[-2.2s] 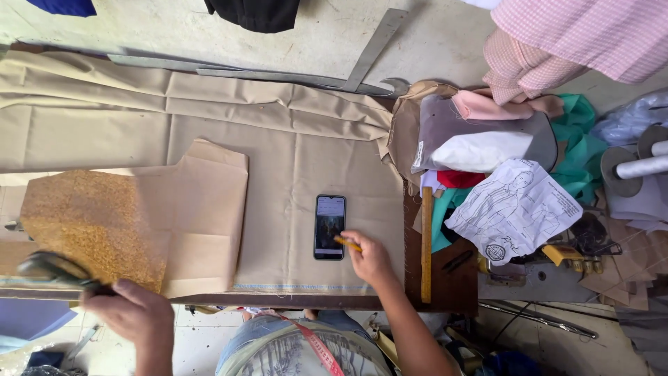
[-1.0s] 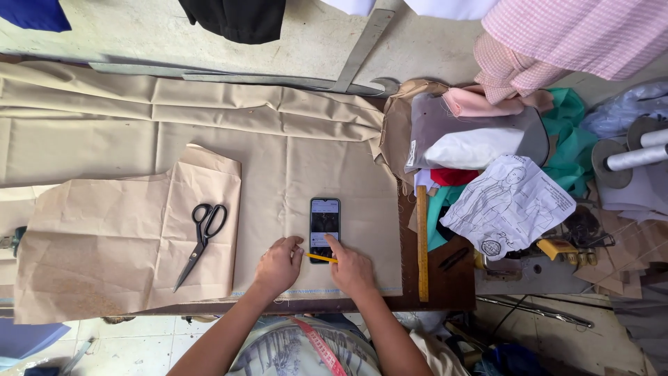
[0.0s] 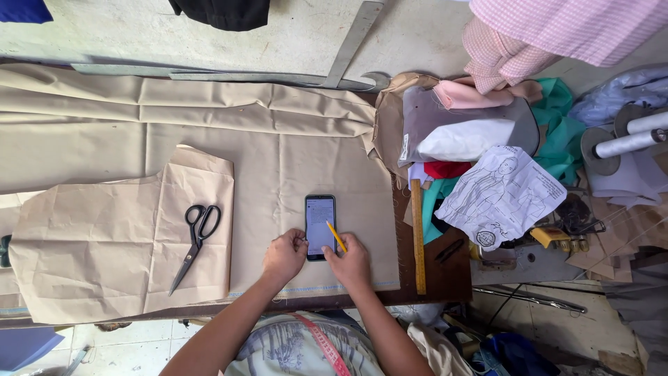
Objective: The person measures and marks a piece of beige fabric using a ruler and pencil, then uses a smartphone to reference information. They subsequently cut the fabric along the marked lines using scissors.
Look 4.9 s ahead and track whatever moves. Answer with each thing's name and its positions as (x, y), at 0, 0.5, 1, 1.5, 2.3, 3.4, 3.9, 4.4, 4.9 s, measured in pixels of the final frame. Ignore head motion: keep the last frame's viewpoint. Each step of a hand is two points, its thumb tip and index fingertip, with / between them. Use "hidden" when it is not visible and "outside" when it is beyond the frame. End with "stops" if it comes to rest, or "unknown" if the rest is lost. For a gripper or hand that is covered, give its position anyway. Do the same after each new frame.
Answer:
left hand: (305, 245)/(305, 239) (305, 242)/(305, 240) (307, 245)/(305, 240) (307, 246)/(304, 240) (309, 245)/(304, 241) (315, 249)/(303, 240) (319, 248)/(302, 240) (314, 245)/(302, 240) (309, 246)/(303, 240)
right hand: (324, 250)/(337, 240) (339, 243)/(340, 238) (335, 245)/(337, 240) (334, 247)/(336, 241) (324, 244)/(338, 240) (334, 241)/(336, 239) stops

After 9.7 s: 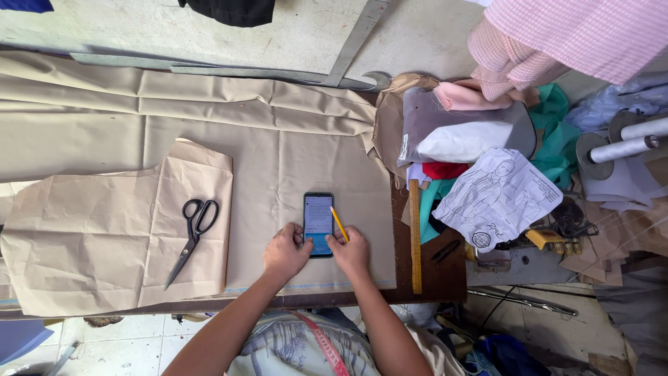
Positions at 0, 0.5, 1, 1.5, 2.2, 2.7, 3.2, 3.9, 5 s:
yellow pencil: (340, 225) (338, 228) (339, 224) (341, 222) (353, 233) (371, 273) (370, 265) (365, 266) (339, 236)
left hand: (311, 242)/(301, 236) (322, 252)/(301, 235) (317, 241)/(301, 235) (313, 237)/(302, 236) (300, 201)/(299, 197) (314, 208)/(307, 195) (307, 195)/(302, 190) (299, 201)/(297, 193) (289, 204)/(289, 200)
right hand: (331, 239)/(335, 238) (327, 245)/(335, 238) (332, 237)/(334, 237) (336, 232)/(334, 238) (345, 241)/(347, 247) (365, 279)/(362, 282) (366, 268)/(368, 276) (365, 269)/(364, 273) (325, 247)/(342, 233)

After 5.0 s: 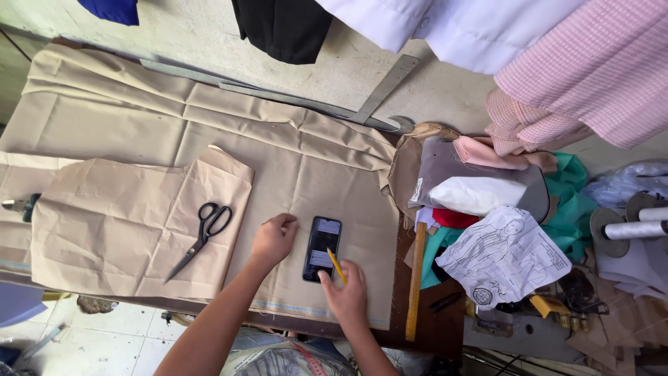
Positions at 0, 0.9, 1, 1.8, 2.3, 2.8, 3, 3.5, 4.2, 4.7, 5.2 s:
black-handled tailor scissors: (201, 239) (201, 239) (201, 239) (201, 239) (243, 232) (296, 203) (320, 190) (107, 91) (290, 138) (279, 133) (135, 194)
yellow pencil: (337, 265) (332, 238) (332, 238) (181, 263) (176, 231) (297, 186) (353, 162) outside (323, 108) (301, 116) (149, 122)
brown paper pattern pieces: (139, 225) (139, 225) (139, 225) (148, 219) (149, 230) (204, 198) (257, 162) (178, 119) (181, 93) (163, 85) (178, 82)
green-handled pliers: (25, 207) (25, 207) (25, 207) (25, 207) (47, 204) (71, 216) (77, 218) (64, 214) stops
left hand: (295, 225)/(296, 221) (185, 253)/(186, 239) (164, 241)/(160, 229) (75, 238)/(105, 225) (63, 219)/(69, 193) (73, 233)/(80, 204) (75, 235)/(83, 203) (174, 159)/(137, 122) outside (202, 113)/(210, 94) (140, 197)/(153, 197)
right hand: (322, 274)/(341, 263) (305, 250)/(341, 249) (306, 251)/(343, 250) (218, 258)/(196, 245) (204, 238)/(204, 227) (281, 194)/(286, 206) (320, 157)/(339, 155) (88, 27)/(98, 48) (302, 106)/(308, 105) (285, 115)/(297, 126) (172, 152)/(168, 148)

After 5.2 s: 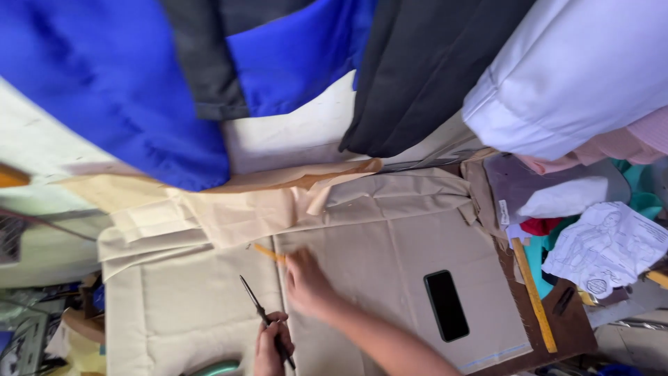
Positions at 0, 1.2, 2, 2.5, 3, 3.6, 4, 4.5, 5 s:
black-handled tailor scissors: (267, 322) outside outside outside outside (537, 370) (529, 362) (527, 352) (527, 351)
yellow pencil: (269, 254) (279, 201) stops
left hand: (275, 323)/(284, 316) outside (505, 364)/(501, 333) (514, 339)/(495, 311) stops
right hand: (292, 269)/(286, 267) outside outside outside outside outside outside (523, 366)/outside (524, 367)/outside

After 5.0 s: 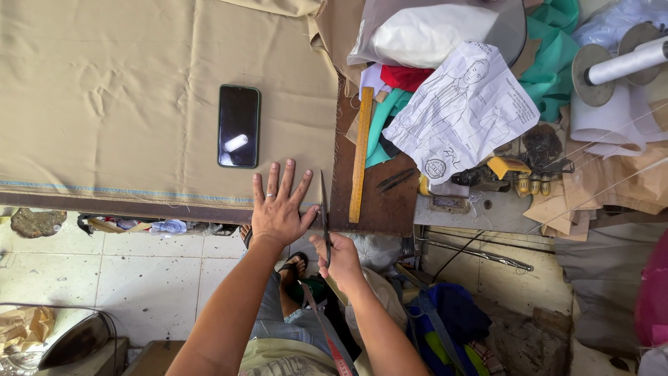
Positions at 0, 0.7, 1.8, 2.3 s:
black-handled tailor scissors: (326, 222) (325, 207) (322, 183) (322, 167)
right hand: (310, 234)/(317, 252) (311, 221)/(316, 239) (308, 194)/(313, 214) (308, 178)/(323, 199)

